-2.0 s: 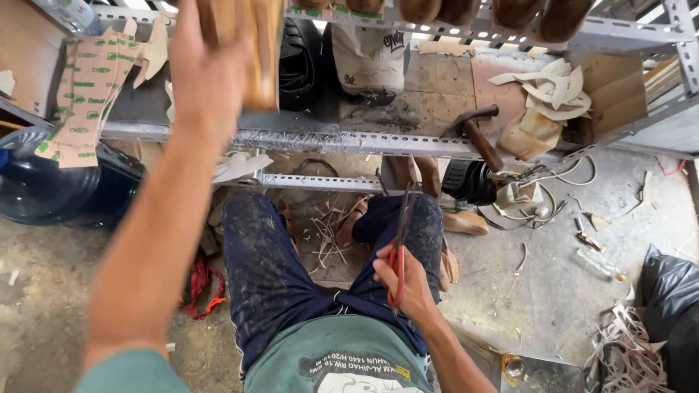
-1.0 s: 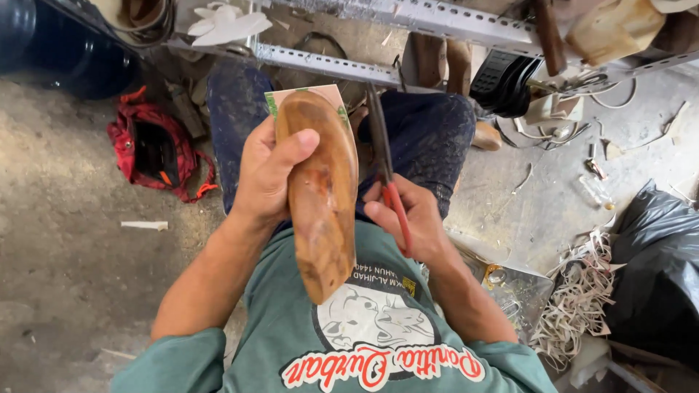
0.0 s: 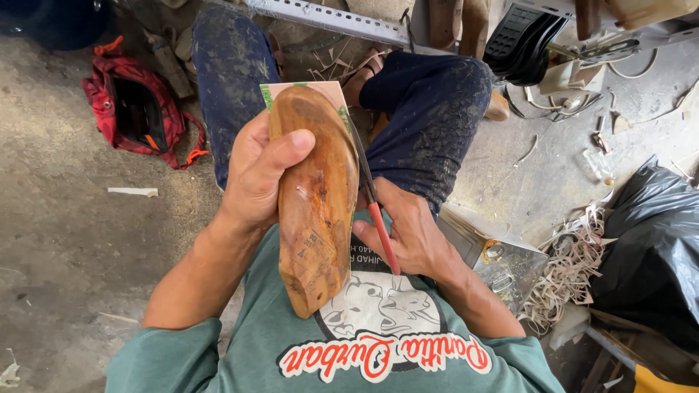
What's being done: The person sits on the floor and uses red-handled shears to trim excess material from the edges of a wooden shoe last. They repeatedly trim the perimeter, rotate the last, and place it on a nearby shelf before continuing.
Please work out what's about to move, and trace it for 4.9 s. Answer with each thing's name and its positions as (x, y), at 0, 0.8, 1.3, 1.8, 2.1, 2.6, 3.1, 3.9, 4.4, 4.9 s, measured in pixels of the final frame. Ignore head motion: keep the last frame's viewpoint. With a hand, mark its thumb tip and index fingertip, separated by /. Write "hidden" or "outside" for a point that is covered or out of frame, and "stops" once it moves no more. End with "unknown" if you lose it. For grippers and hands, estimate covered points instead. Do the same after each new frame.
wooden shoe last with insole board: (315, 199) (323, 202) (334, 200) (330, 207) (329, 215) (332, 225) (345, 231) (362, 240) (367, 250) (380, 241)
red-handled shears: (371, 199) (382, 191) (389, 180) (382, 187) (376, 187) (392, 199) (411, 202) (441, 207) (478, 220) (514, 176)
left hand: (312, 136)/(310, 126) (326, 142)/(326, 130) (346, 146)/(343, 132) (348, 170)/(345, 144) (350, 188)/(350, 151) (351, 206)/(359, 159) (368, 219)/(379, 174) (396, 244)/(407, 203) (405, 256)/(419, 211) (429, 234)/(444, 208)
right hand: (354, 220)/(364, 212) (367, 209)/(374, 207) (372, 190)/(382, 191) (365, 201)/(379, 181) (370, 205)/(387, 198) (379, 210)/(399, 206) (391, 217)/(417, 212) (435, 233)/(454, 209) (477, 242)/(495, 226) (492, 208)/(512, 209)

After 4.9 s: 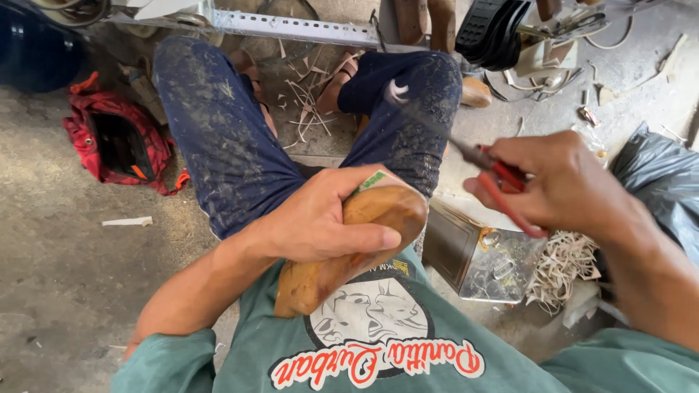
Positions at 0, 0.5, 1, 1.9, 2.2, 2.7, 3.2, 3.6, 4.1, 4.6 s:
wooden shoe last with insole board: (352, 247) (311, 114) (209, 91) (134, 110) (125, 109) (117, 91) (126, 84) (136, 81) (172, 94) (195, 107)
red-handled shears: (483, 164) (437, 153) (385, 145) (345, 180) (351, 183) (356, 189) (359, 199) (357, 203) (356, 208) (360, 212)
left hand: (399, 234)/(412, 206) (320, 192)/(319, 150) (286, 146)/(253, 99) (267, 149)/(230, 100) (272, 155)/(233, 100) (277, 162)/(241, 106) (281, 169)/(251, 107) (286, 180)/(268, 123) (296, 199)/(287, 149) (301, 218)/(303, 172)
right hand: (466, 199)/(486, 197) (389, 188)/(383, 165) (366, 169)/(381, 161) (320, 207)/(325, 185) (329, 206)/(336, 198) (335, 219)/(343, 214) (342, 230)/(353, 228) (342, 232)/(352, 234) (343, 235)/(356, 239) (346, 239)/(358, 243)

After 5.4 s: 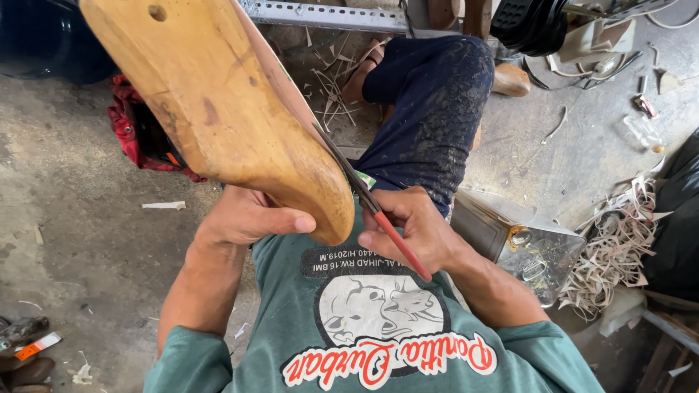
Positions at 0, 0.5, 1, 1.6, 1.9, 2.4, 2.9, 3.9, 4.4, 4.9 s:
wooden shoe last with insole board: (224, 109) (235, 113) (243, 120) (260, 127) (260, 129) (269, 138) (281, 144) (295, 155) (300, 157) (306, 161)
left hand: (309, 223)/(319, 181) (308, 230)/(318, 191) (236, 186)/(261, 120) (225, 151)/(251, 85) (228, 156)/(249, 92) (245, 168)/(265, 107) (250, 168)/(277, 112) (263, 180)/(296, 126) (269, 177)/(304, 124) (272, 178)/(306, 128)
right hand: (359, 235)/(369, 237) (367, 232)/(381, 236) (376, 234)/(397, 236) (362, 238)/(377, 245) (364, 237)/(382, 249) (361, 236)/(378, 246) (364, 235)/(379, 244) (363, 232)/(389, 244) (359, 226)/(378, 234) (356, 228)/(375, 226)

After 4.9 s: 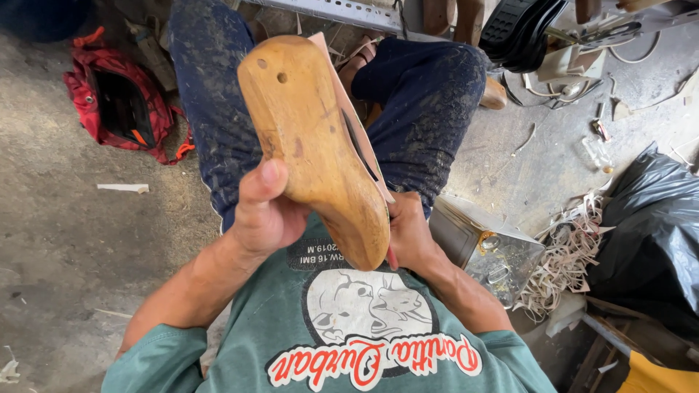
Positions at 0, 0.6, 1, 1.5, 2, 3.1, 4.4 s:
wooden shoe last with insole board: (313, 151) (320, 160) (327, 165) (327, 167) (323, 172) (329, 179) (328, 222)
red-handled shears: (378, 196) (372, 178) (375, 179) (382, 175) (368, 204) (371, 171) (395, 204)
left hand: (277, 165)/(315, 116) (290, 175)/(326, 128) (295, 180)/(328, 126) (301, 183)/(334, 126) (279, 167)/(319, 90) (304, 186)/(352, 102) (318, 301)/(350, 181)
right hand: (354, 224)/(372, 224) (350, 212)/(365, 209) (349, 189)/(359, 202) (363, 178)/(373, 202) (343, 244)/(358, 227) (354, 202)/(359, 185) (381, 255)/(417, 208)

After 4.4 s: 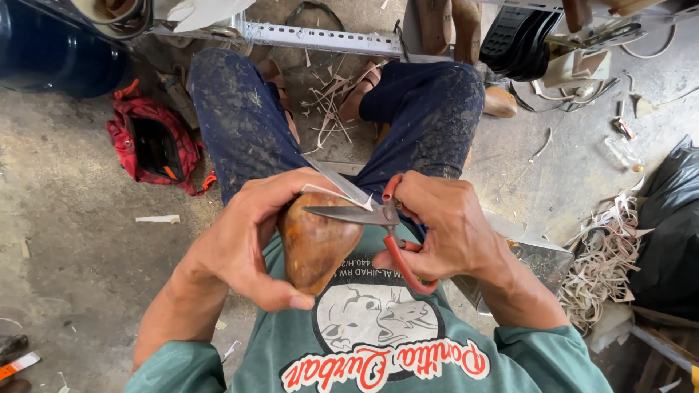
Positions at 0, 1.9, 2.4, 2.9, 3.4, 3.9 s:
wooden shoe last with insole board: (320, 235) (371, 169) (243, 104) (245, 116) (243, 121) (228, 124)
red-handled shears: (386, 216) (472, 104) (382, 156) (360, 168) (367, 181) (367, 187)
left hand: (313, 305)/(338, 198) (321, 238)/(325, 166) (228, 125)/(268, 93) (218, 151)/(260, 106) (231, 169)/(258, 122) (259, 194)/(265, 134)
right hand: (374, 263)/(408, 218) (487, 115)/(463, 108) (358, 181)/(370, 163) (326, 200)/(367, 175) (342, 201)/(378, 194) (348, 211)/(375, 199)

